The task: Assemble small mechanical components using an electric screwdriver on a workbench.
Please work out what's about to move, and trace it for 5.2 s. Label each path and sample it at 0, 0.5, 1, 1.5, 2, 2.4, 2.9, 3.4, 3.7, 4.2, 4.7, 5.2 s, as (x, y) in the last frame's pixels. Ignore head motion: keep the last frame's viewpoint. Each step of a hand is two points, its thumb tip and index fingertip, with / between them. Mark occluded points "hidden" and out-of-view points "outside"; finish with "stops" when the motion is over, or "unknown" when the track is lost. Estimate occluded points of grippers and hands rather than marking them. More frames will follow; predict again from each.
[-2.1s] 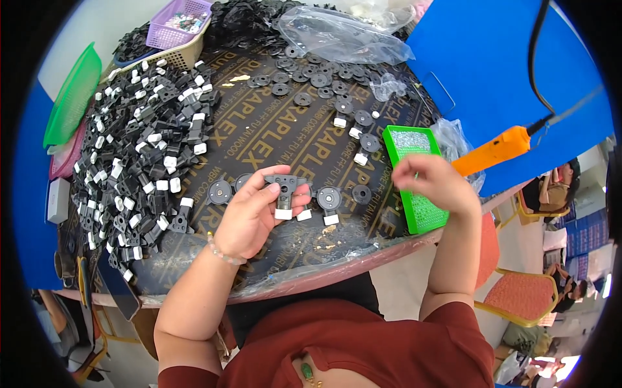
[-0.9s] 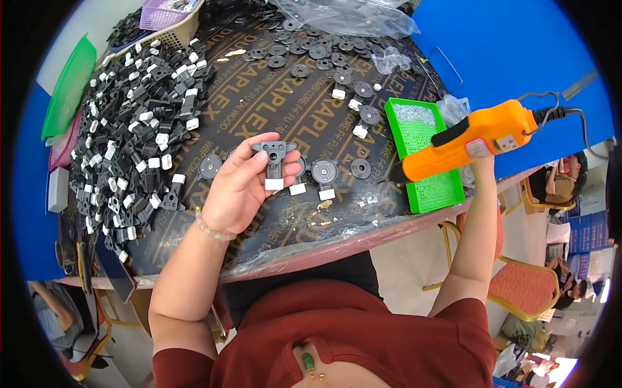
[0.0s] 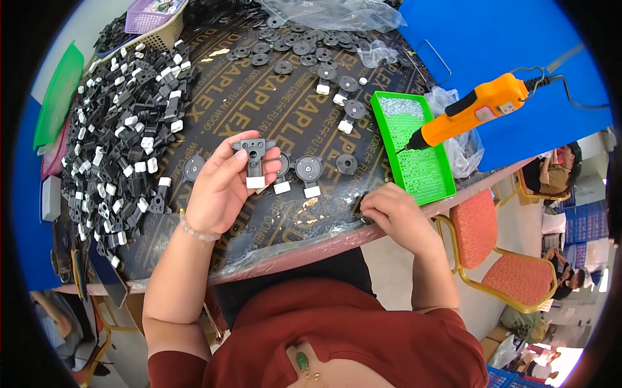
black bracket with white tip: (255, 161) (253, 160) (270, 167) (275, 176) (269, 173) (274, 171) (279, 178) (274, 177) (273, 178) (283, 188) (293, 194) (290, 203)
black round disc: (346, 164) (346, 164) (346, 164) (346, 164) (346, 164) (350, 164) (271, 161) (303, 154) (297, 160) (279, 177) (290, 183) (291, 192)
small metal bearing: hidden (352, 195) (319, 182) (274, 164) (271, 165) (276, 165) hidden hidden hidden hidden hidden hidden
left hand: (243, 150)/(257, 135) (244, 149)/(258, 133) (262, 158)/(272, 141) (268, 162)/(283, 147) (273, 169)/(278, 150) (264, 160)/(277, 145) (266, 165)/(280, 152) (273, 168)/(282, 152) (275, 171)/(281, 154) (266, 165)/(285, 157) (279, 172)/(293, 162) (289, 189)/(297, 173)
right hand: (371, 210)/(369, 205) (356, 210)/(354, 198) (345, 229)/(347, 226) (282, 163)/(280, 159) (350, 162)/(349, 140) (352, 171)/(351, 147) (285, 171)/(279, 158) (304, 168)/(310, 127) (297, 176)/(305, 134) (279, 195)/(282, 156) (287, 197)/(291, 159) (294, 213)/(309, 171)

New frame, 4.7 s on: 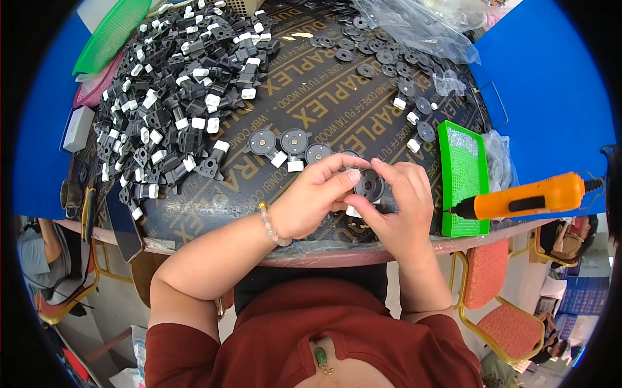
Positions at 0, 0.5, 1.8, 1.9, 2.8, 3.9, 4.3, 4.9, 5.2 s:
orange electric screwdriver: (525, 198) (525, 198) (496, 151) (512, 173) (491, 239) (474, 195) (521, 196) (523, 204) (517, 248)
black bracket with white tip: (362, 196) (354, 204) (351, 224) stops
black round disc: (367, 185) (361, 194) (355, 214) (355, 214) (350, 215) stops
left hand: (356, 171)/(368, 166) (359, 190)/(367, 177) (355, 213)/(360, 191) (361, 219)/(372, 198) (350, 242)/(349, 200) (344, 231)/(341, 201) stops
right hand: (355, 197)/(376, 163) (362, 215)/(395, 180) (451, 147)/(472, 130) (463, 170)/(488, 147) (477, 275)/(473, 192) (440, 215)/(427, 157) (506, 184)/(507, 175) (513, 196)/(515, 182) (504, 283)/(499, 203)

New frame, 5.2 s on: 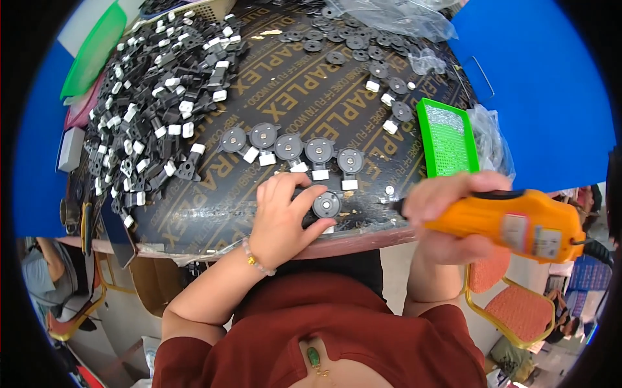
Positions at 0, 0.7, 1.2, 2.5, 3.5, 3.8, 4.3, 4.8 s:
orange electric screwdriver: (498, 221) (426, 190) (512, 170) (433, 201) (424, 210) (446, 181) (518, 162) (518, 162)
black bracket with white tip: (328, 213) (328, 215) (325, 215) (329, 214) (329, 215) (330, 214) (324, 215) (327, 182)
black round disc: (327, 205) (328, 205) (324, 206) (328, 204) (330, 205) (330, 205) (324, 205) (327, 169)
left hand: (325, 222)/(321, 190) (327, 224)/(324, 190) (326, 225)/(322, 192) (327, 223)/(325, 190) (328, 222)/(324, 189) (331, 222)/(325, 187) (291, 173)/(292, 118) (256, 187)/(248, 157)
right hand: (491, 265)/(477, 173) (365, 219)/(366, 160) (493, 168)/(494, 139) (392, 251)/(375, 167) (361, 246)/(364, 181) (436, 220)/(403, 145) (312, 232)/(320, 149) (317, 174)/(311, 138)

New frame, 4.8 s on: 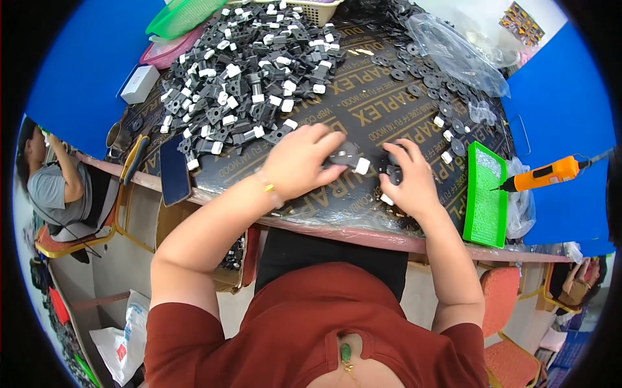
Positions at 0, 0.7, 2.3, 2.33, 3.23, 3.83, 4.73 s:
orange electric screwdriver: (544, 176) (544, 176) (532, 181) (532, 181) (545, 221) (549, 220) (484, 136)
black disc assembly with white tip: (446, 111) hidden (398, 167) (396, 169) (387, 173) (387, 173) (400, 172)
left hand: (336, 170)/(337, 143) (152, 203)/(167, 211) (398, 175)/(412, 155) (393, 178)/(409, 158) (435, 109)/(435, 106) (420, 164)/(427, 145) (399, 182)/(404, 158)
right hand: (384, 177)/(386, 146) (200, 220)/(194, 219) (525, 175)/(523, 168) (524, 175)/(522, 167) (542, 230)/(540, 206) (548, 230)/(543, 199) (468, 143)/(461, 118)

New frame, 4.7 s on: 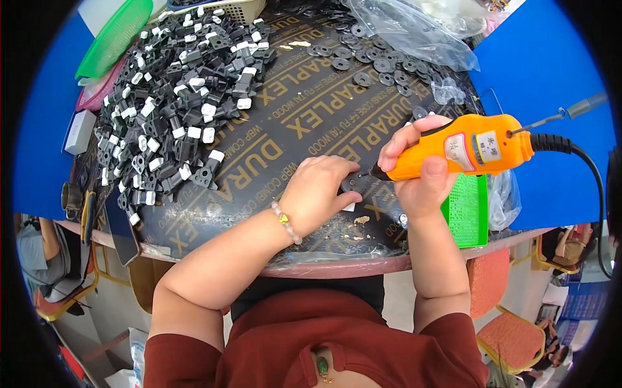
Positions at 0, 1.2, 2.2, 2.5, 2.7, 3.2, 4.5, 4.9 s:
orange electric screwdriver: (455, 148) (517, 213) (494, 218) (472, 196) (463, 194) (460, 187) (516, 202) (521, 237)
black disc assembly with white tip: (355, 184) (355, 208) (361, 210) stops
left hand: (354, 199)/(356, 169) (358, 226)/(365, 192) (361, 216)/(365, 206) (363, 223)/(364, 192) (361, 227)/(362, 196) (363, 225)/(362, 198) (359, 223)/(363, 191) (360, 223)/(367, 193)
right hand: (431, 163)/(420, 119) (511, 210)/(509, 189) (500, 264)/(470, 182) (472, 224)/(442, 159) (456, 215)/(432, 160) (438, 206)/(413, 158) (509, 195)/(507, 182) (526, 261)/(515, 200)

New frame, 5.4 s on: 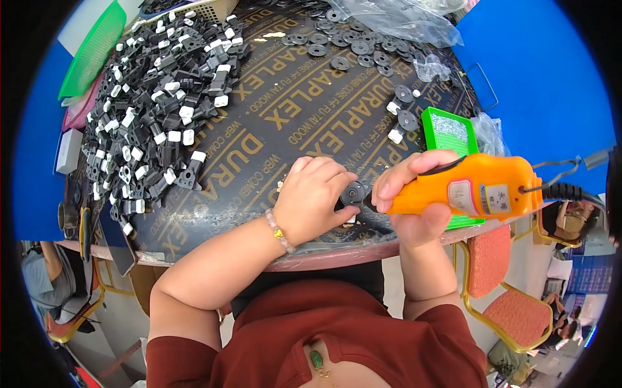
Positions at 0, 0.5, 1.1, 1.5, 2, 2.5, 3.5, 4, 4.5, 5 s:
orange electric screwdriver: (457, 188) (458, 177) (526, 199) (518, 181) (519, 180) (475, 186) (520, 178) (514, 185) (514, 184) (503, 203)
black disc assembly with white tip: (352, 195) (346, 191) (243, 149) stops
black disc assembly with white tip: (407, 121) (407, 121) (374, 153) (349, 176) (347, 188) (351, 202) stops
left hand: (351, 210)/(354, 180) (343, 203)/(341, 176) (399, 144)/(413, 118) (351, 203)/(360, 158) (345, 206)/(350, 167) (351, 217)/(352, 186) (356, 219)/(357, 182) (353, 219)/(355, 179) (352, 219)/(354, 179) (351, 218)/(352, 185)
right hand: (443, 216)/(415, 159) (453, 207)/(413, 145) (523, 202)/(516, 170) (510, 176)/(506, 159) (512, 174)/(508, 159) (467, 213)/(439, 147) (511, 172)/(507, 157) (507, 179)/(503, 163) (507, 177)/(504, 162) (505, 233)/(483, 160)

